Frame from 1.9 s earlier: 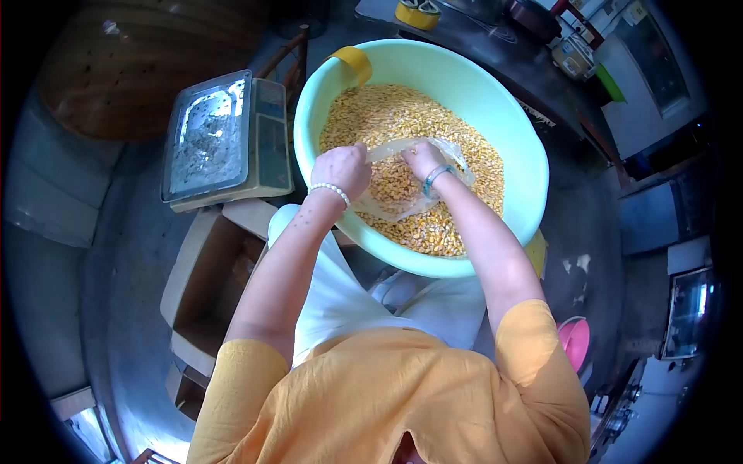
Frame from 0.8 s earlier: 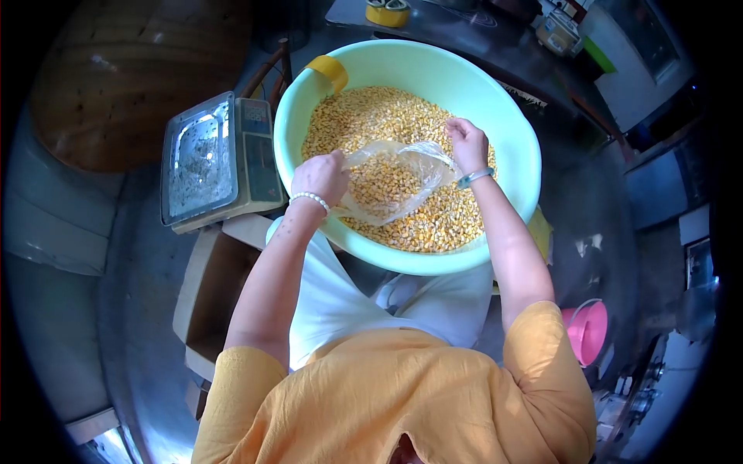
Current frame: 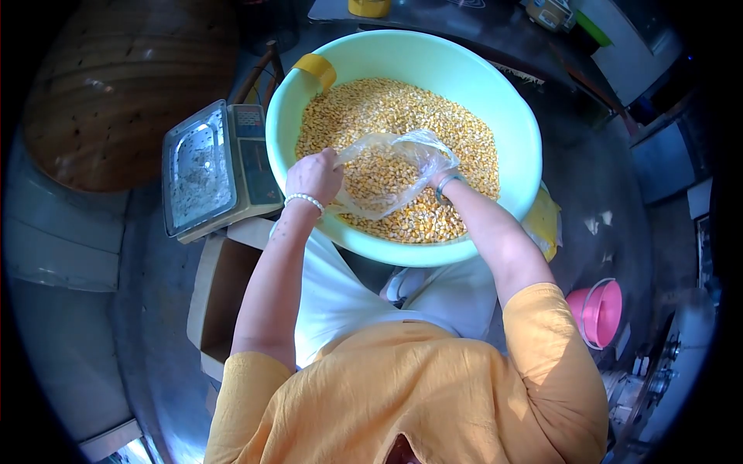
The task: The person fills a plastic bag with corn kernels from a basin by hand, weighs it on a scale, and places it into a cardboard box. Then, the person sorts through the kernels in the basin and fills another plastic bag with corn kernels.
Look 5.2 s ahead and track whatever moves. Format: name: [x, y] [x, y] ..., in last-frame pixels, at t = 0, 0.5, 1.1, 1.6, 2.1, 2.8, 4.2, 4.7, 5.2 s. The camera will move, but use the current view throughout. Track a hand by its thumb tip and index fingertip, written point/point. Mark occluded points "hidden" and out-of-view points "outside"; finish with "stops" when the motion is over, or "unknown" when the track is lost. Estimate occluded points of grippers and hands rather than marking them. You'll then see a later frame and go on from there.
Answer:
left hand: [337, 167]/[331, 161] [342, 158]/[327, 152] [338, 157]/[328, 158] [337, 163]/[327, 157] [334, 166]/[327, 155] [336, 168]/[328, 154] [322, 167]/[323, 154] stops
right hand: [417, 166]/[422, 157] [429, 149]/[435, 153] [362, 140]/[367, 149] [373, 150]/[379, 154] [367, 212]/[356, 210] [416, 156]/[419, 149] [362, 155]/[369, 160] [340, 161]/[332, 161] [364, 198]/[351, 197]

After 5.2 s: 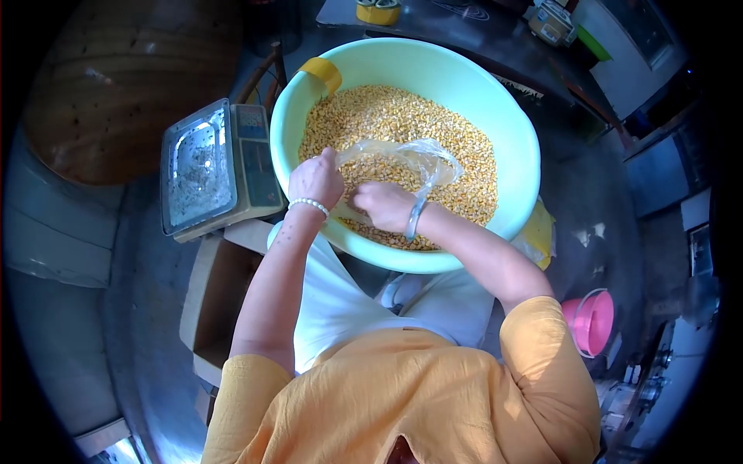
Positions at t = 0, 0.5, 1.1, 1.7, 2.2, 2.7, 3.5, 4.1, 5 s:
left hand: [330, 172]/[330, 159] [332, 174]/[332, 160] [333, 172]/[333, 162] [332, 171]/[332, 164] [331, 170]/[333, 164] [331, 172]/[334, 163] [345, 169]/[334, 166] stops
right hand: [367, 204]/[354, 202] [469, 161]/[470, 156] [443, 174]/[450, 175] [438, 167]/[447, 171] [432, 108]/[426, 115] [399, 149]/[405, 155] [392, 172]/[375, 167] [452, 118]/[445, 117] [423, 179]/[427, 172]

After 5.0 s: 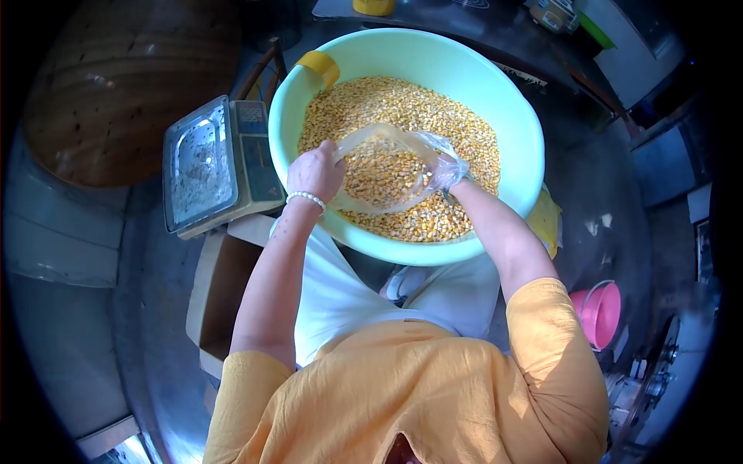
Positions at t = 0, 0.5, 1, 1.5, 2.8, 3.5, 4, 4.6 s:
right hand: [425, 169]/[430, 163] [444, 134]/[445, 142] [370, 148]/[381, 152] [383, 146]/[377, 146] [430, 173]/[436, 172] [446, 116]/[443, 128] [347, 163]/[351, 165] [408, 137]/[394, 120]

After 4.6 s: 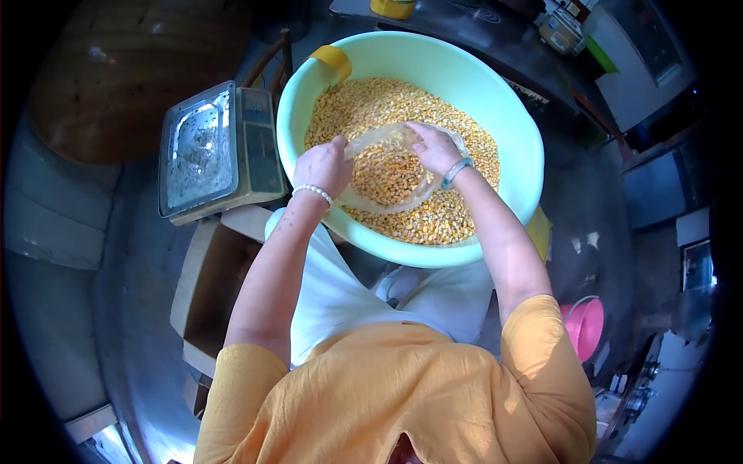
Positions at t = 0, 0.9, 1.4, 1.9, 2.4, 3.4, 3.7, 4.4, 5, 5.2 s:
right hand: [417, 140]/[405, 122] [429, 177]/[439, 173] [429, 179]/[438, 172] [469, 116]/[467, 129] [395, 141]/[403, 152] [449, 142]/[438, 139] [463, 155]/[462, 150] [436, 181]/[440, 176] [476, 121]/[470, 128] [410, 149]/[409, 156]

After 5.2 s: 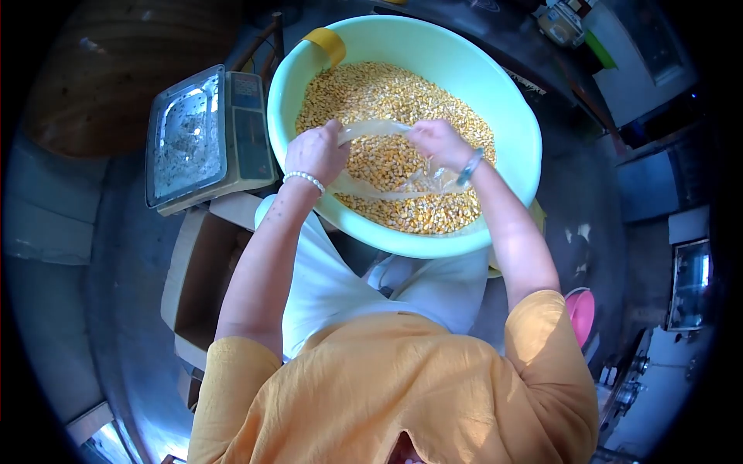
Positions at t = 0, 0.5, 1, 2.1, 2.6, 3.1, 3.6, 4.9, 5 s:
clear plastic bag of corn kernels: [389, 161] [388, 162] [394, 161] [389, 161] [390, 161] [393, 161] [385, 161] [389, 148] [390, 139]
left hand: [343, 145]/[337, 132] [340, 143]/[336, 132] [341, 144]/[337, 132] [345, 142]/[337, 127] [343, 142]/[336, 129] [342, 142]/[336, 132] [340, 141]/[334, 134] [338, 126]/[335, 129] [341, 117]/[340, 125]
right hand: [406, 135]/[405, 142] [407, 144]/[397, 145] [447, 121]/[437, 114] [436, 159]/[438, 163] [439, 155]/[443, 161] [456, 127]/[458, 137] [380, 139]/[386, 145] [439, 111]/[436, 114] [439, 91]/[436, 93]

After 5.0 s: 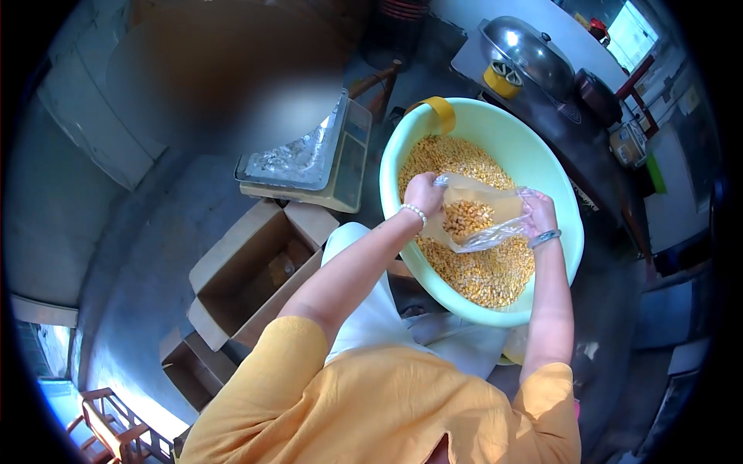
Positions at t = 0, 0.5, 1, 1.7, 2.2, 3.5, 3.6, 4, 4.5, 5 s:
clear plastic bag of corn kernels: [472, 216] [375, 129] [299, 122] [300, 123] [298, 134] stops
left hand: [444, 184]/[440, 191] [336, 109]/[342, 110] [270, 124]/[272, 126] [287, 139]/[283, 133] [433, 225]/[432, 223] [437, 237]/[431, 229] [438, 243]/[431, 231] [440, 246]/[433, 238] [439, 239]/[436, 235] [435, 236]/[436, 234]
right hand: [522, 191]/[519, 192] [419, 69]/[419, 76] [318, 66]/[317, 71] [327, 97]/[322, 95] [584, 349]/[545, 346] [496, 240]/[490, 237] [471, 237]/[469, 229] [447, 239]/[443, 230] stops

